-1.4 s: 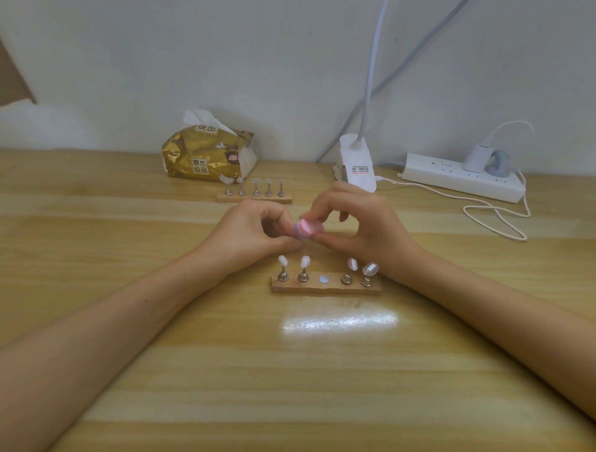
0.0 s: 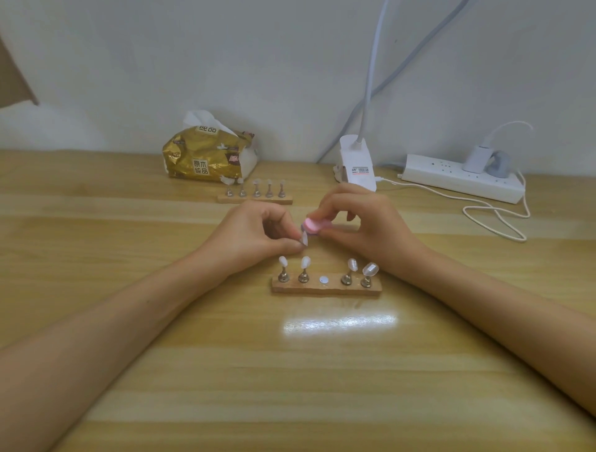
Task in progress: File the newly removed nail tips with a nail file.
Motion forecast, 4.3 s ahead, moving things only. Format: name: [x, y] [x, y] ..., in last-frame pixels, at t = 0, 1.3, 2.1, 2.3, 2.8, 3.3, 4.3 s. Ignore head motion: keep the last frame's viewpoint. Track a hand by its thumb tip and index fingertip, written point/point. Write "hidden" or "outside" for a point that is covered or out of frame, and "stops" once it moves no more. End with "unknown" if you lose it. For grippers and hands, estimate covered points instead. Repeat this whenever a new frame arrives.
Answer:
pink and purple nail buffer: [314, 226] [327, 211] [328, 208] [330, 206] [304, 227] [307, 233] [315, 229]
white nail tip on metal holder: [304, 239] [316, 270] stops
white nail tip on metal holder: [349, 271] [349, 271] [346, 273] [312, 206] [308, 240] [307, 246] [308, 239]
left hand: [302, 248]/[299, 243] [319, 279]/[320, 278] [351, 278]/[346, 273] [323, 222]/[314, 219] [312, 254]/[312, 239] [314, 252]/[309, 243] [314, 248]/[306, 246]
right hand: [313, 230]/[315, 225] [329, 219]/[328, 207] [329, 217]/[327, 206] [331, 213]/[328, 203] [308, 232]/[309, 222] [317, 237]/[313, 225] [320, 236]/[316, 223]

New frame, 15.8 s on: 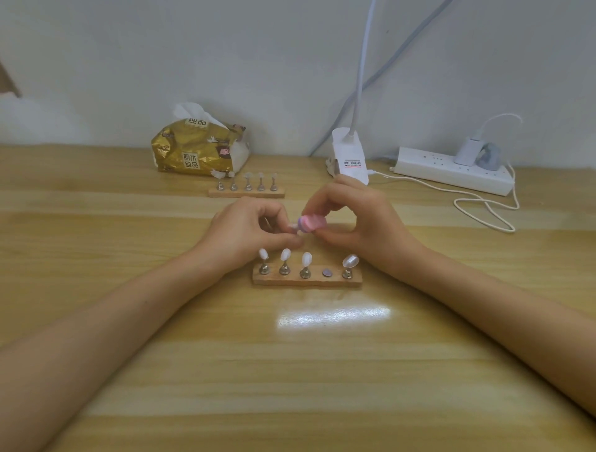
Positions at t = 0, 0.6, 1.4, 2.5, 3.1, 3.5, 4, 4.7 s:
pink and purple nail buffer: [311, 223] [313, 229] [314, 228] [314, 219] [310, 219] [300, 219] [296, 223] [310, 215]
left hand: [307, 241]/[289, 240] [306, 241]/[285, 240] [307, 242]/[285, 239] [305, 242]/[291, 239] [307, 243]/[302, 237] [306, 242]/[301, 238] [307, 240]/[302, 234] [306, 241]/[299, 239]
right hand: [314, 226]/[310, 218] [312, 228]/[319, 224] [309, 229]/[311, 222] [319, 223]/[308, 214] [307, 221]/[311, 210] [302, 226]/[305, 213] [301, 225]/[300, 216] [309, 221]/[306, 213]

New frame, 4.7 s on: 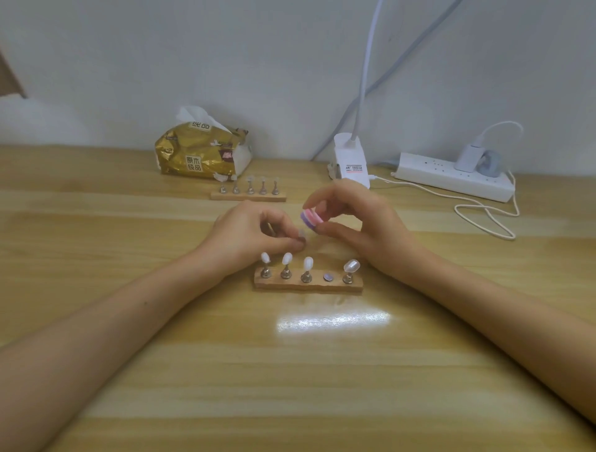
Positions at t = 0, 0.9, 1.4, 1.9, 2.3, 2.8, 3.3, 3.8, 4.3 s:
pink and purple nail buffer: [312, 219] [320, 216] [323, 221] [308, 232] [310, 221] [306, 229] [307, 231] [318, 211] [324, 205]
white nail tip on metal holder: [301, 236] [296, 238] [294, 244] [300, 241] [299, 239] [299, 239] [299, 240] [298, 239] [337, 267]
left hand: [307, 245]/[301, 242] [309, 250]/[298, 243] [293, 254]/[298, 242] [301, 250]/[297, 245] [302, 249]/[296, 245] [300, 249]/[294, 246] [302, 249]/[296, 245] [305, 251]/[299, 243] [337, 272]/[345, 267]
right hand: [311, 225]/[308, 217] [320, 222]/[317, 207] [322, 231]/[330, 212] [308, 240]/[315, 219] [311, 232]/[317, 215] [311, 236]/[313, 217] [310, 242]/[316, 223] [320, 217]/[322, 202] [326, 212]/[328, 198]

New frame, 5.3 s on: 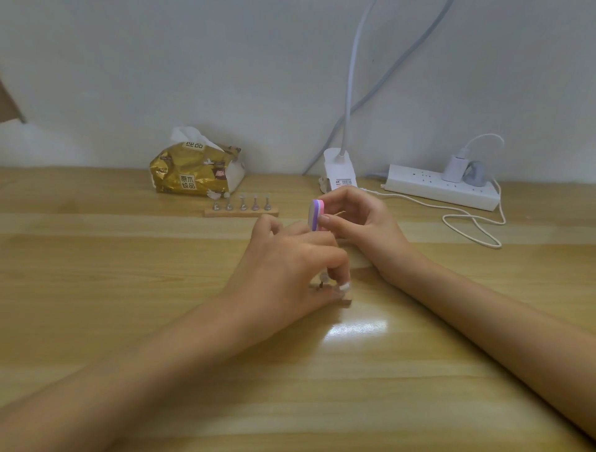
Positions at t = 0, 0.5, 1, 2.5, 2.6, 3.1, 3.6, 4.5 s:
pink and purple nail buffer: [316, 214] [309, 227] [295, 239] [295, 242] [292, 247] [292, 249] [295, 243] [296, 243]
large pearly nail tip on metal holder: [343, 288] [291, 250] [294, 252] [294, 250] [290, 256] [289, 258] [295, 254] [295, 252]
left hand: [353, 290]/[344, 283] [294, 257]/[290, 252] [297, 260]/[288, 256] [299, 260]/[289, 257] [299, 258]/[293, 255] [306, 260]/[293, 253] stops
right hand: [318, 219]/[318, 207] [308, 228]/[310, 220] [295, 240]/[299, 235] [301, 242]/[295, 238] [297, 246]/[289, 242] [296, 248]/[290, 243] [297, 244]/[294, 239] [295, 244]/[297, 239]

